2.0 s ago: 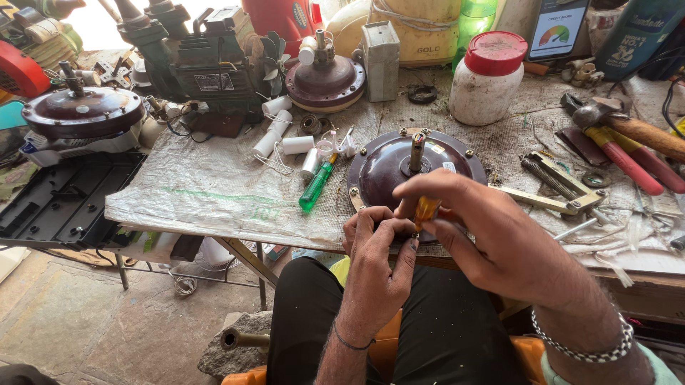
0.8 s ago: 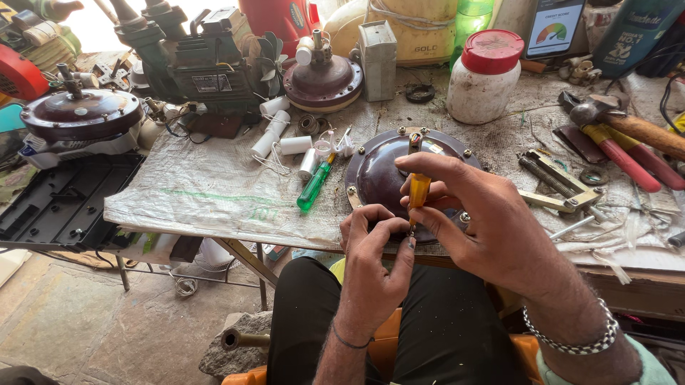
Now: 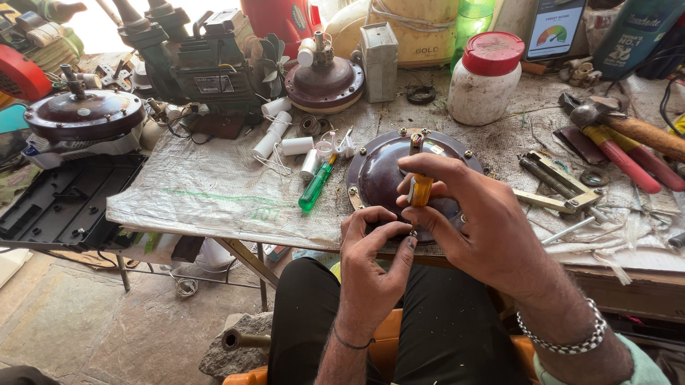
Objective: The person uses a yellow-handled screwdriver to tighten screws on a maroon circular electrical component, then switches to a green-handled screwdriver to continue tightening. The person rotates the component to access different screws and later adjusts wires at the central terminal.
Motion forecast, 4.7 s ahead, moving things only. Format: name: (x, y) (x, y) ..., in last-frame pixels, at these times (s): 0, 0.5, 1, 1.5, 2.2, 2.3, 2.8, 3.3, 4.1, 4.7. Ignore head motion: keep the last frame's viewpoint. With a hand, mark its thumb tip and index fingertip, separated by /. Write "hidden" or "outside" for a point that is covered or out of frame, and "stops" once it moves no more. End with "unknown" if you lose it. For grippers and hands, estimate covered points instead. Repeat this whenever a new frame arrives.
yellow-handled screwdriver: (420, 196) (419, 196) (431, 195) (451, 183) (418, 199) (417, 198) (407, 200) (417, 191) (477, 183) (429, 197)
left hand: (412, 242)/(409, 229) (411, 239)/(407, 227) (418, 244)/(408, 228) (412, 231)/(408, 223) (398, 233)/(395, 224) (397, 233)/(395, 224) (391, 235)/(387, 230) (401, 234)/(399, 224) (411, 236)/(409, 231) (414, 238)/(408, 227)
right hand: (411, 213)/(408, 162) (413, 214)/(404, 164) (405, 212)/(421, 161) (437, 199)/(444, 151) (426, 218)/(404, 172) (424, 217)/(404, 169) (405, 216)/(387, 167) (421, 203)/(396, 159) (467, 201)/(472, 140) (428, 216)/(418, 167)

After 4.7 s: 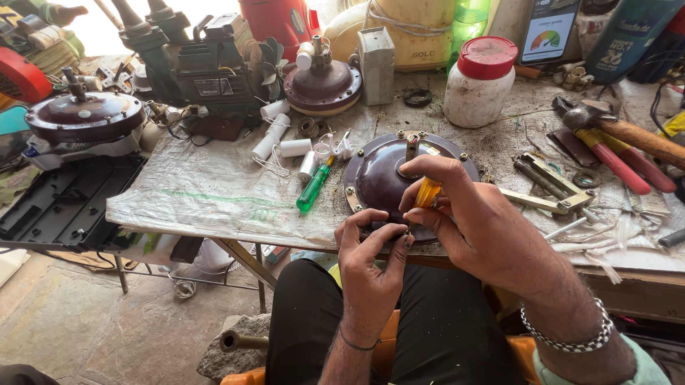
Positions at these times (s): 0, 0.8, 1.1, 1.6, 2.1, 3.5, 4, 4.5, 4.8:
yellow-handled screwdriver: (425, 198) (417, 191) (412, 192) (423, 193) (414, 202) (423, 197) (419, 200) (424, 195) (418, 197)
left hand: (410, 239)/(404, 228) (408, 239)/(404, 224) (408, 239)/(404, 225) (414, 247)/(403, 227) (419, 249)/(403, 225) (423, 247)/(405, 229) (422, 256)/(406, 231) (419, 247)/(401, 230) (421, 252)/(392, 236)
right hand: (424, 216)/(414, 168) (407, 215)/(402, 154) (404, 215)/(400, 161) (412, 212)/(421, 162) (400, 220)/(397, 166) (401, 212)/(402, 156) (421, 217)/(400, 169) (416, 211)/(402, 159) (408, 215)/(398, 166)

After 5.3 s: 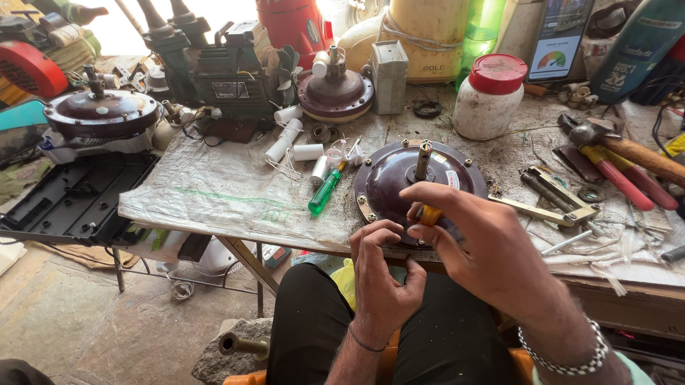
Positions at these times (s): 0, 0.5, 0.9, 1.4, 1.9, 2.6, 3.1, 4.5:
yellow-handled screwdriver: (428, 217) (557, 144) (559, 158) (562, 184) (562, 184) (562, 184) (562, 184) hidden
green-handled screwdriver: (327, 186) (327, 186) (329, 178) (466, 188) (516, 175) (470, 178) (464, 170) (493, 195)
left hand: (410, 261)/(395, 238) (361, 197)/(348, 181) (327, 187)/(315, 175) (435, 207)/(433, 153) (411, 241)/(412, 194) (418, 243)/(398, 195) (428, 177)/(394, 104) (413, 176)/(402, 142)
right hand: (418, 231)/(408, 188) (534, 147)/(546, 131) (549, 157)/(542, 144) (423, 234)/(442, 167) (492, 195)/(557, 106) (459, 197)/(500, 117) (476, 118)/(446, 133) (514, 114)/(496, 157)

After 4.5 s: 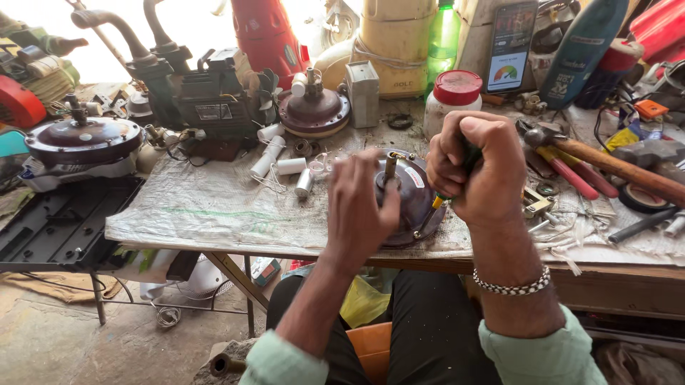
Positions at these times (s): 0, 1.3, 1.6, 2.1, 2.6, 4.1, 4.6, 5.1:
green-handled screwdriver: (449, 184) (441, 183) (452, 181) (463, 176) (485, 163) (414, 185) (447, 184) (419, 185)
left hand: (392, 183)/(379, 152) (417, 234)/(419, 185) (420, 192)/(385, 130) (410, 175)/(355, 179) (393, 258)/(394, 231) (395, 185)/(387, 164) (407, 172)/(375, 157) (403, 238)/(405, 193)
right hand: (473, 121)/(462, 159) (461, 128)/(450, 175) (473, 130)/(482, 169) (489, 118)/(471, 153) (466, 168)/(516, 105) (431, 137)/(413, 175) (496, 121)/(467, 155) (433, 138)/(419, 170)

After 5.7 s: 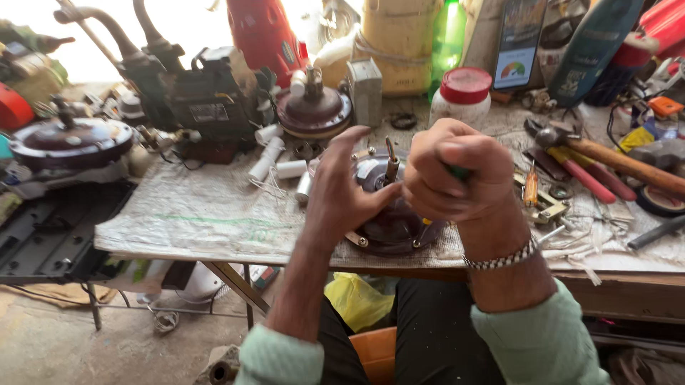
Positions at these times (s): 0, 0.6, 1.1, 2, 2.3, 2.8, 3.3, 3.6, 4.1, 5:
green-handled screwdriver: (444, 192) (464, 179) (522, 154) (463, 193) (462, 194) (442, 203) (466, 202) (461, 208) (462, 201) (465, 191)
left hand: (400, 186)/(366, 128) (422, 178)/(376, 158) (389, 282)/(365, 187) (418, 263)/(422, 249) (417, 264)/(420, 251) (408, 207)/(377, 153) (423, 188)/(389, 161) (415, 185)/(390, 156) (408, 187)/(377, 160) (422, 241)/(434, 196)
right hand: (456, 143)/(464, 187) (492, 141)/(474, 127) (508, 161)/(569, 88) (451, 211)/(488, 126) (458, 211)/(486, 132) (465, 165)/(432, 162) (499, 143)/(472, 192) (457, 147)/(470, 199) (439, 176)/(430, 220) (495, 128)/(484, 184)

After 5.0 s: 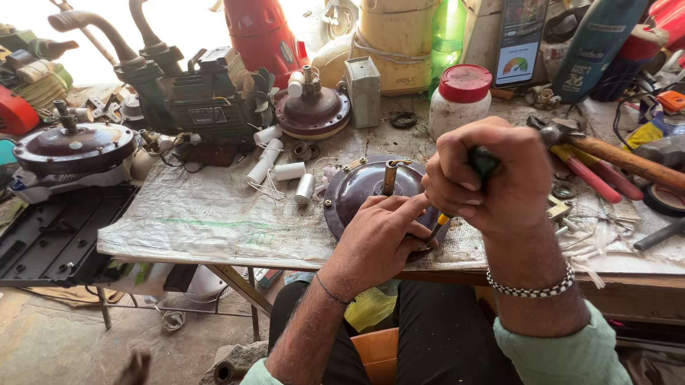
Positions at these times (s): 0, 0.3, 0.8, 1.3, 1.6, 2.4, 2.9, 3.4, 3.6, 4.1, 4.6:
green-handled screwdriver: (462, 192) (455, 194) (482, 202) (480, 172) (504, 161) (474, 190) (457, 199) (449, 180) (444, 190) (481, 204) (503, 156)
maroon circular fan motor: (386, 206) (386, 206) (397, 212) (390, 213) (390, 221) (392, 207) (392, 207) (392, 207) (392, 207) (398, 208) (389, 214)
left hand: (422, 242)/(434, 196) (420, 245)/(428, 212) (423, 185)/(396, 165) (422, 186)/(376, 168) (379, 285)/(352, 197) (435, 258)/(423, 244) (431, 254)/(424, 242) (434, 253)/(425, 245) (414, 209)/(381, 179) (417, 185)/(387, 170) (395, 271)/(346, 185)
right hand: (493, 128)/(483, 186) (468, 139)/(472, 192) (514, 162)/(523, 205) (498, 140)/(498, 127) (486, 169)/(525, 96) (451, 212)/(489, 131) (429, 223)/(468, 150) (434, 199)/(456, 132) (477, 149)/(443, 148) (519, 148)/(496, 192) (491, 162)/(524, 88)

